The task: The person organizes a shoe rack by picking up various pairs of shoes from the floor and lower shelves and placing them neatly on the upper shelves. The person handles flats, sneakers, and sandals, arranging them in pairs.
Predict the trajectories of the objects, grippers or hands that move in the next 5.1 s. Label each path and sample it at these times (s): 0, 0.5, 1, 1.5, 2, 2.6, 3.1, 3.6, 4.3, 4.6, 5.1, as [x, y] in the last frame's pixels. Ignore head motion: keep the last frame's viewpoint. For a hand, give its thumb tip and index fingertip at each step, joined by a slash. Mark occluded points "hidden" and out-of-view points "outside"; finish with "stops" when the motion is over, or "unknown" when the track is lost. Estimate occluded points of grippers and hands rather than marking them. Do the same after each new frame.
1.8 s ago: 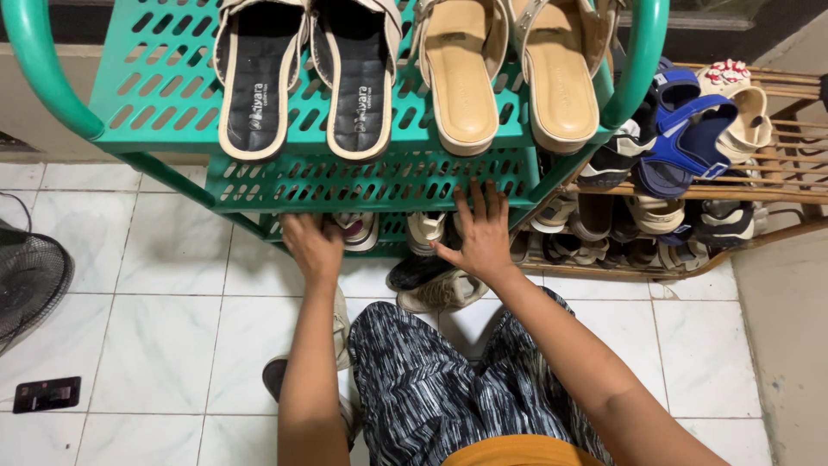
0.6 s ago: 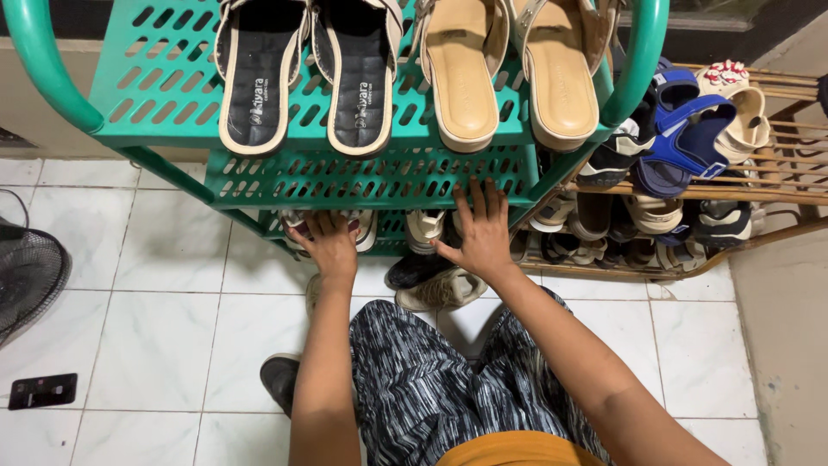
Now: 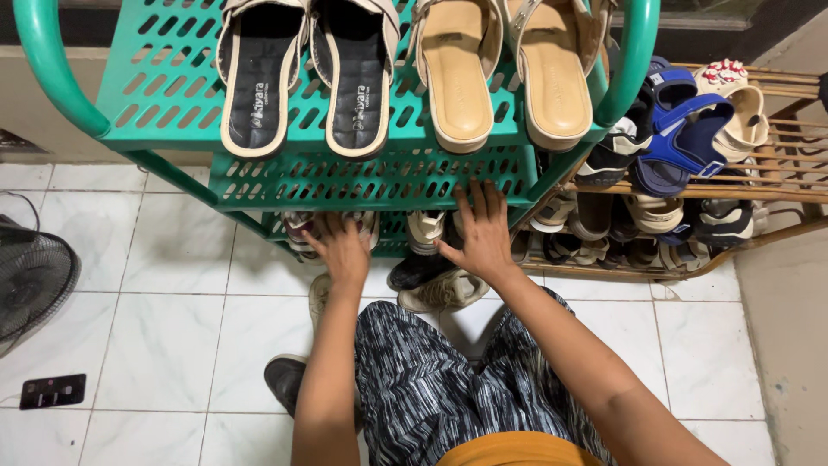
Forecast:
left hand: [370, 236]/[350, 218] [445, 232]/[405, 201] [424, 220]/[407, 207] [426, 224]/[410, 208] [430, 224]/[405, 202] [388, 244]/[373, 221] [304, 238]/[291, 218] [297, 230]/[285, 216] [337, 202]/[288, 185] [339, 201]/[291, 182] [297, 295]/[267, 292]
right hand: [439, 241]/[464, 189] [464, 231]/[488, 210] [459, 222]/[483, 216] [464, 219]/[477, 220] [464, 216]/[481, 214] [462, 233]/[492, 209] [500, 209]/[531, 194] [542, 174]/[559, 164] [539, 176]/[555, 170] [541, 177]/[554, 171] [540, 190]/[584, 174]

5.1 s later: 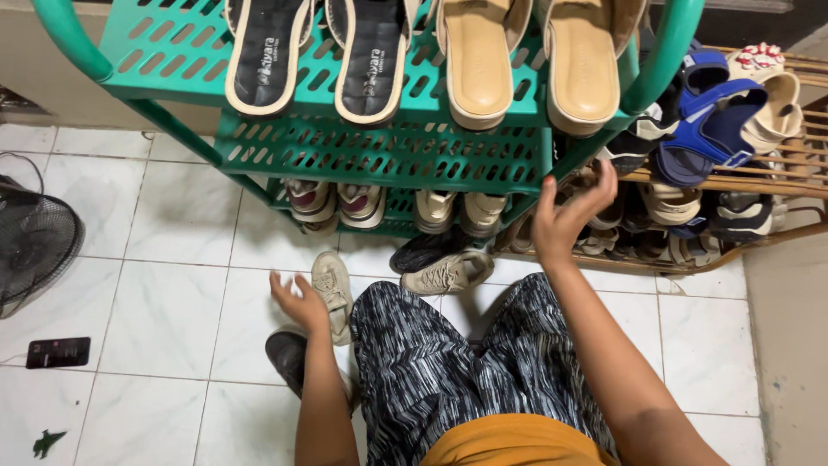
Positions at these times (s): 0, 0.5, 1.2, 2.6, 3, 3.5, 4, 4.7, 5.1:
cream lace-up sneaker: [333, 295] [333, 295] [324, 304] [304, 357] [279, 276] [285, 159] [288, 146] [283, 155] [283, 155]
left hand: [300, 277]/[271, 272] [346, 390]/[317, 390] [354, 357]/[353, 346] [311, 374]/[281, 358] [272, 334]/[230, 337] [301, 166]/[260, 163] [310, 156]/[276, 139] [346, 152]/[293, 125] [403, 151]/[378, 134]
right hand: [549, 180]/[596, 165] [445, 222]/[464, 173] [450, 222]/[461, 177] [441, 229]/[456, 178] [439, 230]/[457, 176] [441, 232]/[459, 175] [441, 233]/[460, 176] [442, 233]/[460, 176] [449, 229]/[464, 178]

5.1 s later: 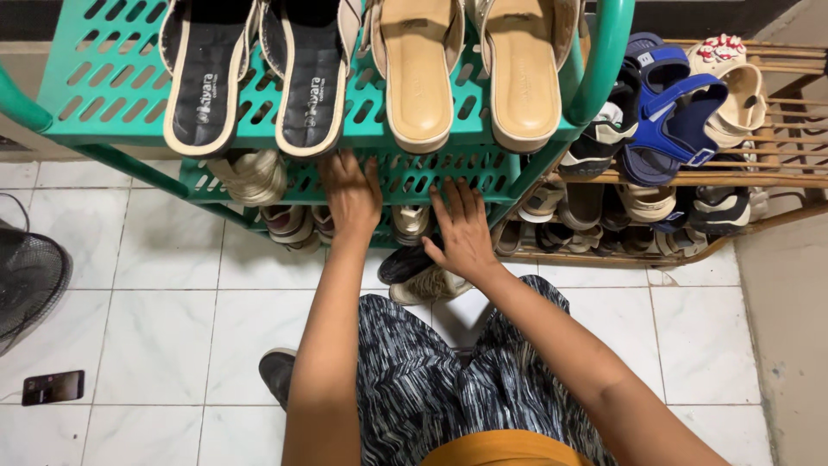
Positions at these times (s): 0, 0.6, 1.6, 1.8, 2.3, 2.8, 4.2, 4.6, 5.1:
cream lace-up sneaker: [430, 286] [430, 287] [433, 290] [432, 286] [428, 288] [441, 296] [413, 194] [384, 193] [347, 180]
left hand: [373, 163]/[346, 148] [373, 169]/[351, 158] [372, 164]/[350, 147] [372, 165]/[351, 149] [376, 162]/[349, 145] [348, 203]/[323, 183] [418, 250]/[367, 201] [299, 211]/[208, 206] [279, 183]/[210, 157]
right hand: [424, 240]/[434, 189] [464, 307]/[456, 284] [472, 334]/[459, 305] [462, 315]/[453, 303] [464, 309]/[463, 303] [484, 321]/[500, 323] [408, 239]/[452, 167] [375, 230]/[421, 158] [334, 224]/[392, 135]

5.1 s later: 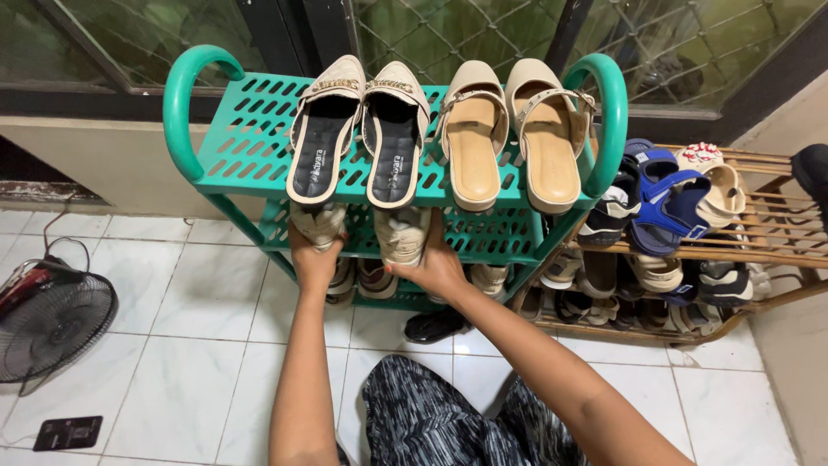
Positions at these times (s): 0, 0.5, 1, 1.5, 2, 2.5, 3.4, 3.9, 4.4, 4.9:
cream lace-up sneaker: [402, 234] [383, 231] [378, 230] [381, 233] [379, 232] [377, 232] [377, 232] [375, 230] [379, 229] [381, 225]
left hand: [344, 235]/[295, 210] [342, 237]/[306, 211] [342, 238]/[305, 211] [343, 238]/[280, 216] [345, 242]/[272, 217] [341, 240]/[282, 215] [344, 232]/[293, 208] [333, 221]/[287, 202] [364, 236]/[314, 215] [402, 232]/[365, 201]
right hand: [388, 269]/[442, 202] [373, 263]/[416, 205] [368, 257]/[408, 203] [376, 261]/[411, 208] [376, 260]/[411, 208] [374, 259]/[411, 209] [373, 260]/[406, 212] [377, 268]/[413, 205] [414, 281]/[442, 214] [453, 284]/[469, 232]

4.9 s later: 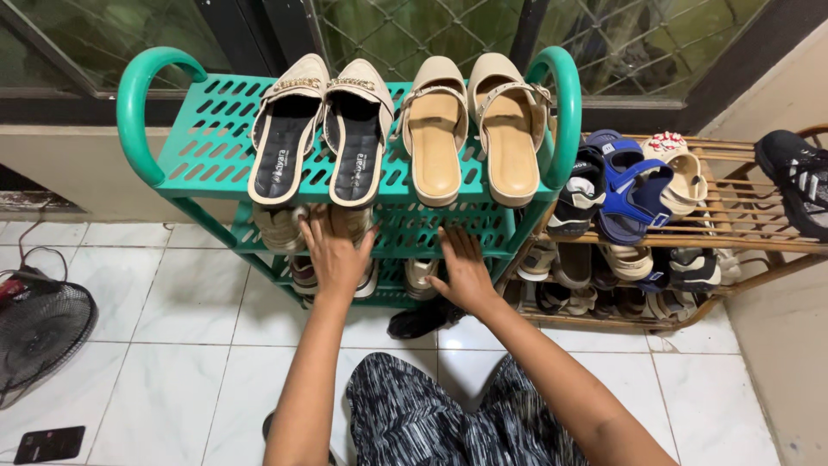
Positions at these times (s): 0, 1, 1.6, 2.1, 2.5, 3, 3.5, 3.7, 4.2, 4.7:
left hand: [374, 231]/[333, 202] [373, 203]/[359, 184] [336, 218]/[311, 203] [308, 229]/[241, 210] [303, 231]/[250, 206] [306, 237]/[249, 210] [302, 254]/[248, 237] [311, 291]/[268, 277] [382, 356]/[361, 334] [415, 335]/[405, 312]
right hand: [428, 281]/[442, 228] [430, 289]/[438, 235] [421, 286]/[437, 229] [350, 258]/[379, 202] [345, 254]/[372, 201] [347, 255]/[374, 204] [400, 255]/[397, 235] [449, 264]/[461, 266] [503, 247]/[554, 219] [516, 224]/[556, 206]

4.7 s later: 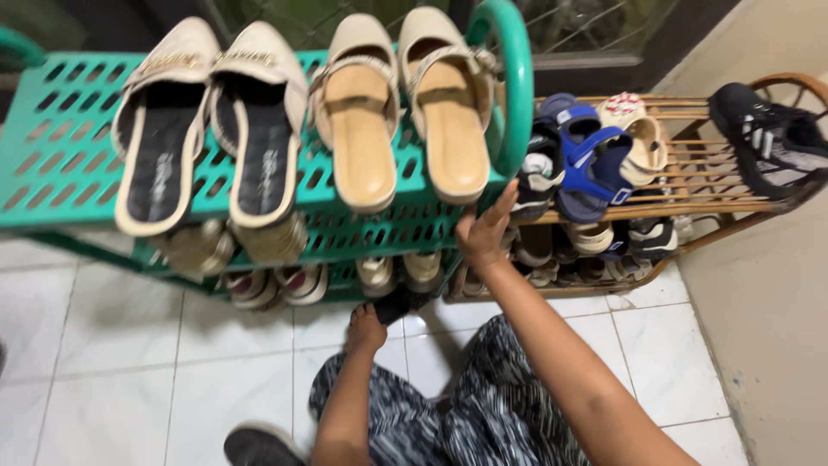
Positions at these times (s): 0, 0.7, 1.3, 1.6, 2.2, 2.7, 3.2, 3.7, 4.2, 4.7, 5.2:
black flat shoe: [397, 304] [397, 304] [420, 312] [436, 341] [441, 372] [435, 388] [406, 404] [428, 287] [434, 281] stops
black flat shoe: hidden hidden [388, 315] [407, 316] [410, 332] [407, 342] [363, 320] [367, 263] [376, 261] [375, 253] [368, 245]
left hand: [383, 327]/[370, 304] [377, 286]/[366, 275] [401, 306]/[402, 305] [415, 331]/[411, 323] [413, 375]/[414, 358] [410, 390]/[411, 373] [393, 410]/[387, 391] [421, 313]/[393, 288] [419, 322]/[406, 281] [400, 330]/[397, 290] [385, 291]/[378, 282]
right hand: [474, 207]/[514, 186] [447, 221]/[514, 199] [449, 222]/[516, 204] [468, 214]/[506, 195] [476, 272]/[493, 245] [462, 428]/[449, 368] [440, 430]/[439, 370] [450, 323]/[448, 309] [455, 307]/[446, 306] [453, 301]/[444, 312] [446, 328]/[450, 307]

